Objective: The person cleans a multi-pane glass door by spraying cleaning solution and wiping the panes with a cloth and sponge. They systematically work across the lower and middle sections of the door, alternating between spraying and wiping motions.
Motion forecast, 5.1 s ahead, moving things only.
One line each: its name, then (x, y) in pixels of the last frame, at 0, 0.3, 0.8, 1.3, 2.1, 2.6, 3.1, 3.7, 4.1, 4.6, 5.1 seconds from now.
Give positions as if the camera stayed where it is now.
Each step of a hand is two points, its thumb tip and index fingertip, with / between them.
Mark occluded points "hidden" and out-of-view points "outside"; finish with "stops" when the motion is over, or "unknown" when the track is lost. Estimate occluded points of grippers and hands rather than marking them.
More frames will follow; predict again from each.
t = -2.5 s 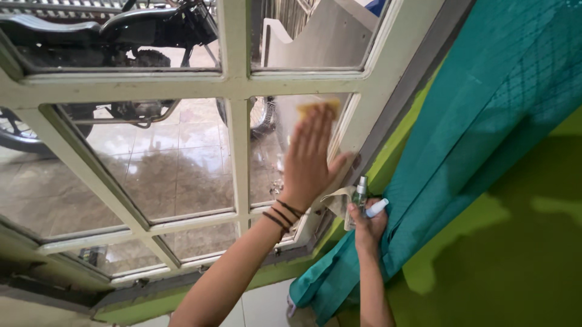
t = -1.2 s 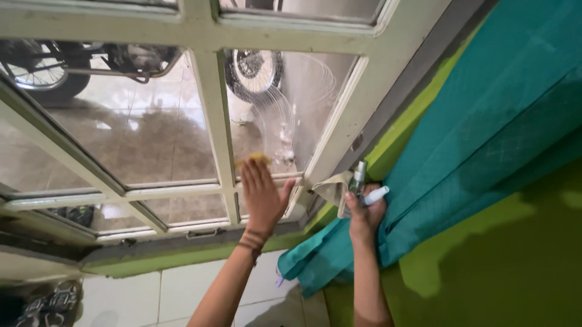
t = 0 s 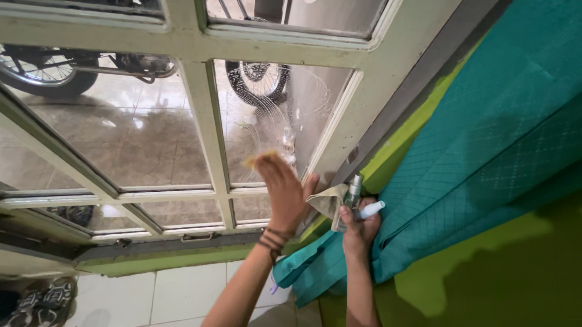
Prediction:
yellow sponge: (264, 160) (248, 137) (244, 114) (250, 148) (301, 120) (316, 86) (300, 98) (274, 79) (230, 65) (234, 73) (248, 74)
bunch of two small spray bottles and beige cloth: (347, 205) (347, 205) (349, 207) (349, 207) (346, 205) (345, 200) (390, 162) (392, 160) (390, 153) stops
left hand: (318, 176)/(272, 152) (295, 168)/(258, 137) (294, 152)/(252, 119) (294, 175)/(259, 144) (327, 165)/(309, 124) (350, 149)/(324, 90) (332, 144)/(311, 96) (332, 131)/(296, 82) (298, 112)/(239, 70) (309, 123)/(249, 76) (312, 126)/(261, 78)
right hand: (344, 209)/(360, 212) (344, 211)/(360, 211) (347, 211)/(361, 211) (347, 210)/(361, 210) (344, 213)/(360, 210) (342, 206)/(360, 206) (378, 174)/(407, 167) (374, 164)/(400, 138) (369, 160)/(396, 139) (368, 160)/(399, 139) (372, 161)/(403, 140)

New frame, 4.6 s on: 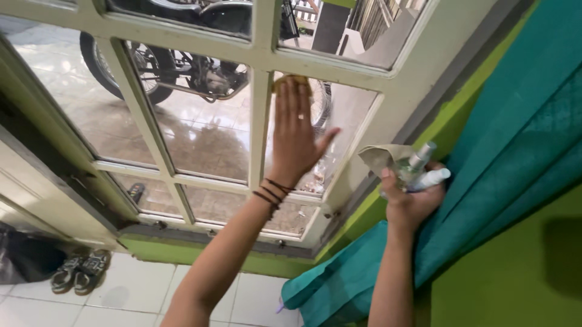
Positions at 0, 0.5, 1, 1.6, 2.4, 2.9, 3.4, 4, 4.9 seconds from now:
yellow sponge: (291, 85) (301, 89) (312, 117) (300, 90) (320, 110) (312, 119) (332, 127) (332, 101) (291, 141)
bunch of two small spray bottles and beige cloth: (404, 169) (407, 171) (406, 169) (409, 174) (413, 179) stops
left hand: (341, 133)/(302, 89) (343, 138)/(310, 93) (340, 156)/(317, 114) (344, 131)/(310, 92) (349, 152)/(329, 109) (343, 159)/(324, 117) (353, 169)/(340, 128) (366, 151)/(346, 105) (327, 175)/(301, 138)
right hand: (386, 170)/(417, 158) (389, 172)/(420, 160) (389, 172)/(420, 161) (392, 176)/(423, 165) (399, 180)/(436, 165) (399, 179)/(433, 164) (396, 180)/(429, 165) (394, 181)/(430, 165) (401, 178)/(435, 162)

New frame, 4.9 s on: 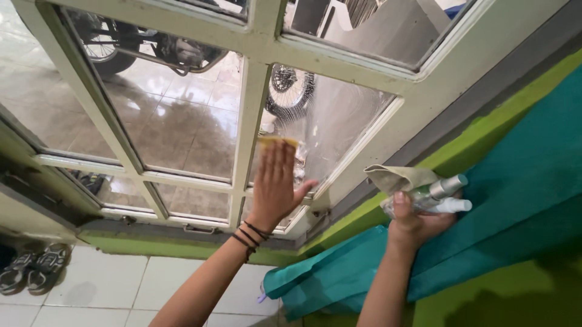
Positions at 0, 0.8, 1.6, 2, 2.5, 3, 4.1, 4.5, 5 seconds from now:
yellow sponge: (278, 144) (275, 146) (284, 124) (285, 148) (298, 143) (329, 136) (340, 136) (364, 100) (349, 119)
left hand: (318, 182)/(289, 141) (322, 176)/(280, 144) (340, 163)/(295, 126) (325, 186)/(295, 148) (333, 186)/(306, 146) (346, 191)/(335, 140) (355, 189)/(351, 139) (380, 161)/(372, 110) (363, 178)/(358, 128)

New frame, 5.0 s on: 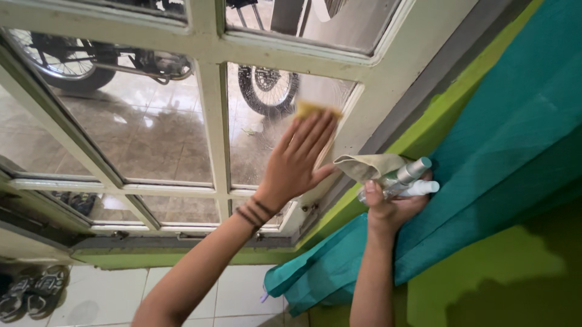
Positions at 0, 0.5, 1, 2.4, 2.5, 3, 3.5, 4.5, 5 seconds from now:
yellow sponge: (318, 112) (284, 120) (307, 128) (263, 165) (249, 144) (246, 171) (245, 177) (272, 183) (257, 183)
left hand: (339, 169)/(328, 120) (319, 177)/(296, 124) (331, 180)/(319, 136) (292, 197)/(273, 163) (287, 179)/(260, 145) (283, 197)/(251, 167) (288, 199)/(249, 174) (299, 218)/(278, 184) (297, 205)/(259, 185)

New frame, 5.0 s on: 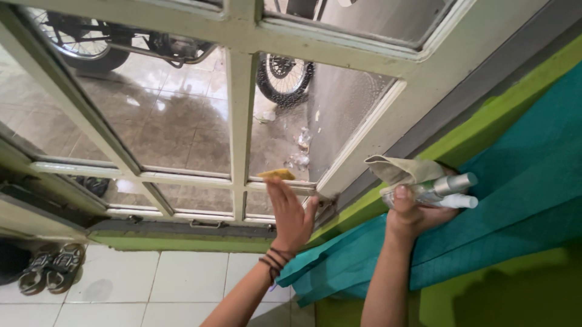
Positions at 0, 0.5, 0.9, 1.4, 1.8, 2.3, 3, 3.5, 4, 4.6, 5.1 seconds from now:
yellow sponge: (276, 174) (278, 159) (266, 168) (267, 173) (284, 175) (315, 144) (314, 169) (313, 159) (312, 158) (298, 157) (259, 165)
left hand: (315, 198)/(277, 176) (325, 179)/(283, 161) (311, 184)/(269, 166) (308, 174)/(262, 169) (318, 197)/(284, 177) (346, 180)/(315, 147) (324, 206)/(320, 169) (316, 199)/(317, 163) (318, 201)/(317, 163) (304, 198)/(299, 161) (278, 202)/(260, 167)
right hand: (406, 187)/(442, 169) (406, 189)/(439, 169) (404, 189)/(437, 168) (404, 189)/(435, 167) (403, 189)/(434, 167) stops

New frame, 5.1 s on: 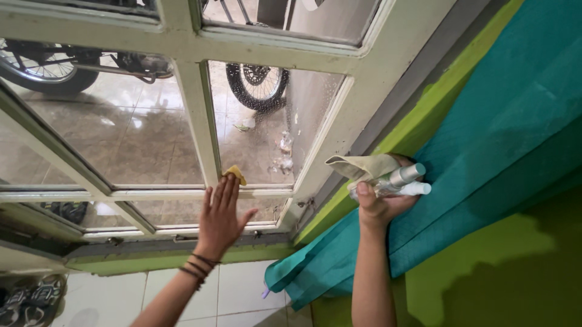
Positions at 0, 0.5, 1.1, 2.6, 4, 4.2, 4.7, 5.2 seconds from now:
yellow sponge: (235, 175) (239, 184) (259, 181) (249, 171) (289, 152) (263, 169) (242, 146) (266, 147)
left hand: (256, 210)/(235, 177) (285, 205)/(246, 186) (305, 193)/(264, 181) (291, 179)/(248, 167) (317, 176)/(281, 147) (297, 183)/(258, 162) (289, 167)/(231, 148) (320, 173)/(279, 143)

